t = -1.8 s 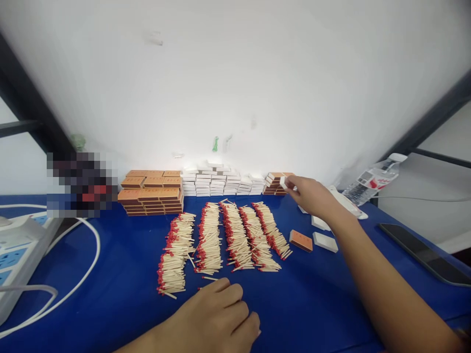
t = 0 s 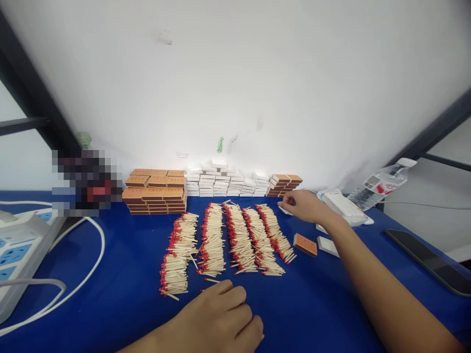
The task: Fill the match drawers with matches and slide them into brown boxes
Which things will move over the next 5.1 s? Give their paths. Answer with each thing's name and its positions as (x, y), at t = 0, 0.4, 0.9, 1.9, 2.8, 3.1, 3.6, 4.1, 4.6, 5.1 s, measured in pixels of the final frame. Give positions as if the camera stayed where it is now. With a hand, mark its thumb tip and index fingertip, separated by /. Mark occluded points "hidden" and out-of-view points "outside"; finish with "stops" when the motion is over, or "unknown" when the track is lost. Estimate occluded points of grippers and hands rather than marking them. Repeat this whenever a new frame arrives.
white match drawer: (284, 207) (285, 209) (254, 178) (256, 180) (252, 184) (251, 185) (251, 189) hidden hidden hidden
white match drawer: (322, 228) (322, 228) (322, 228) (322, 228) (322, 228) (322, 228) (322, 228) (322, 228) (322, 228) (311, 214)
right hand: (279, 203)/(287, 209) (287, 216)/(289, 214) (257, 183)/(260, 185) (256, 180)/(251, 180) (251, 183)/(255, 191) (251, 182)/(257, 191) (254, 195)/(249, 197) (275, 200)/(274, 203) (309, 222)/(321, 220) (304, 214)/(300, 207)

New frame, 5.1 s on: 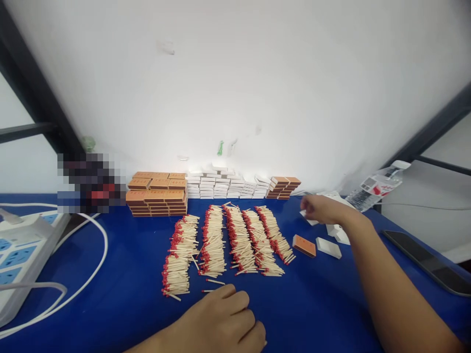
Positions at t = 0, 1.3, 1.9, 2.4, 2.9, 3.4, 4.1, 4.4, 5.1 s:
white match drawer: (308, 216) (242, 187) (240, 188) hidden hidden hidden hidden hidden hidden
white match drawer: (328, 248) (328, 248) (328, 248) (328, 248) (328, 246) (252, 172) (248, 174) stops
left hand: (263, 325)/(254, 330) (257, 323)/(250, 326) (257, 324)/(250, 326) (260, 325)/(251, 331) (264, 322)/(254, 328) (263, 324)/(251, 327) (258, 315)/(247, 323) (258, 314)/(247, 323) (261, 317)/(256, 319)
right hand: (303, 216)/(299, 210) (240, 187)/(241, 192) (240, 188)/(238, 191) (306, 216)/(316, 218) (332, 244)/(339, 248) (257, 170)/(255, 175) (246, 174)/(242, 177) (248, 174)/(244, 173) (289, 171)/(290, 171)

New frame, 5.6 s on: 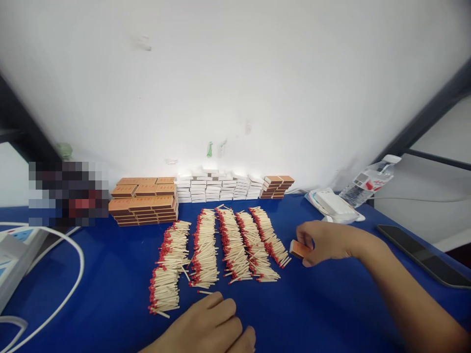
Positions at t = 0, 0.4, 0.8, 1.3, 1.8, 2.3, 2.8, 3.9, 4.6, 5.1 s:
brown matchbox sleeve: (300, 250) (235, 220) (215, 242) (209, 235) (216, 234) (216, 234) (228, 226) (164, 198) stops
white match drawer: hidden (224, 218) (212, 227) (196, 239) (201, 239) (201, 237) (206, 232) (234, 284) (224, 263) (206, 235)
small bunch of red-tipped matches: hidden hidden hidden hidden hidden (200, 237) (206, 232) (233, 284) (223, 263) (206, 235)
left hand: (250, 333)/(252, 334) (218, 265)/(220, 235) (209, 252)/(212, 229) (205, 247)/(205, 229) (211, 249)/(206, 228) (209, 246)/(202, 228) (207, 242)/(198, 227) (234, 301)/(228, 268) (222, 277)/(216, 251) (208, 245)/(197, 230)
right hand: (309, 261)/(305, 246) (245, 231)/(237, 218) (222, 250)/(211, 230) (222, 243)/(223, 237) (224, 236)/(225, 239) (229, 235)/(224, 236) (235, 218)/(240, 234) (171, 197)/(173, 205) (168, 190)/(174, 204) (206, 222)/(217, 245)

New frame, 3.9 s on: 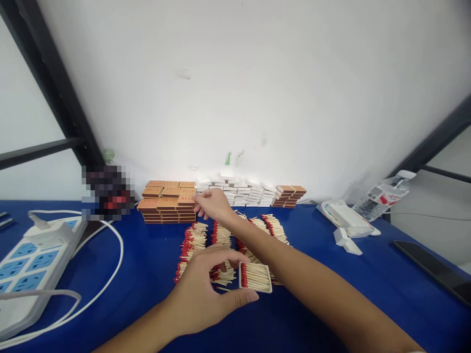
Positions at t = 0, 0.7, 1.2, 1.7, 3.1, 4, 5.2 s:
white match drawer: (255, 277) (246, 259) (228, 233) (249, 232) (252, 229) (287, 216) (286, 217)
small bunch of red-tipped matches: (255, 277) (246, 257) (231, 232) (256, 228) (261, 226) (291, 214) (291, 222)
left hand: (256, 293)/(249, 264) (245, 270)/(238, 247) (231, 242)/(219, 228) (155, 185)/(153, 192) (154, 187)/(141, 182) (225, 251)/(233, 239) (235, 264)/(244, 254)
right hand: (193, 198)/(195, 206) (192, 192)/(196, 205) (229, 221)/(237, 243) (250, 218)/(253, 240) (254, 214)/(256, 236) (286, 208)/(297, 221) (288, 222)/(284, 215)

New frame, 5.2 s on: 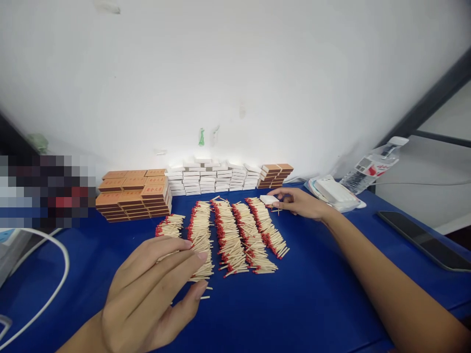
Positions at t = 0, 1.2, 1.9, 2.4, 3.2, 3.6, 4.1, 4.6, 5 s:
white match drawer: (269, 199) (268, 186) (230, 239) (222, 268) (215, 269) (216, 245) (252, 165) (251, 162) (245, 162)
left hand: (197, 271)/(205, 259) (198, 261)/(207, 256) (205, 260)/(217, 246) (207, 262)/(219, 252) (203, 257)/(211, 243) (204, 259)/(214, 255) (201, 296)/(216, 242) (200, 280)/(213, 241) (200, 282)/(216, 247)
right hand: (271, 205)/(268, 197) (269, 190)/(265, 188) (231, 221)/(242, 251) (220, 237)/(231, 259) (219, 284)/(214, 259) (225, 262)/(224, 265) (253, 162)/(257, 165) (246, 161)/(250, 165) (260, 162)/(264, 163)

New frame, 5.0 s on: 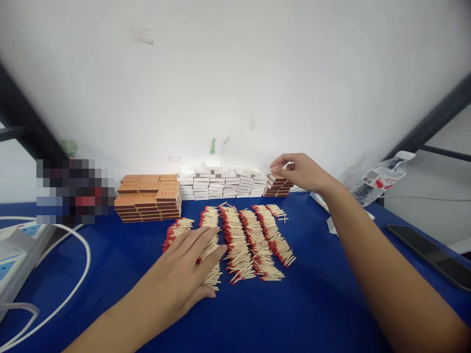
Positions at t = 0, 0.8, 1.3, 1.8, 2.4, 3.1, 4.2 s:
white match drawer: (331, 226) (331, 226) (331, 226) (331, 226) (314, 206) (301, 206) (301, 206)
white match drawer: (349, 233) (349, 233) (349, 233) (349, 233) (349, 233) (323, 204) (301, 200)
left hand: (209, 286)/(226, 252) (211, 285)/(228, 255) (212, 286)/(231, 256) (213, 285)/(232, 256) (218, 282)/(233, 258) (219, 285)/(234, 261) (218, 287)/(233, 261)
right hand: (268, 171)/(271, 173) (284, 222)/(286, 223) (280, 216)/(284, 218) (325, 206)/(336, 212) (312, 208)/(312, 210) (320, 210)/(323, 212) (305, 204)/(304, 207)

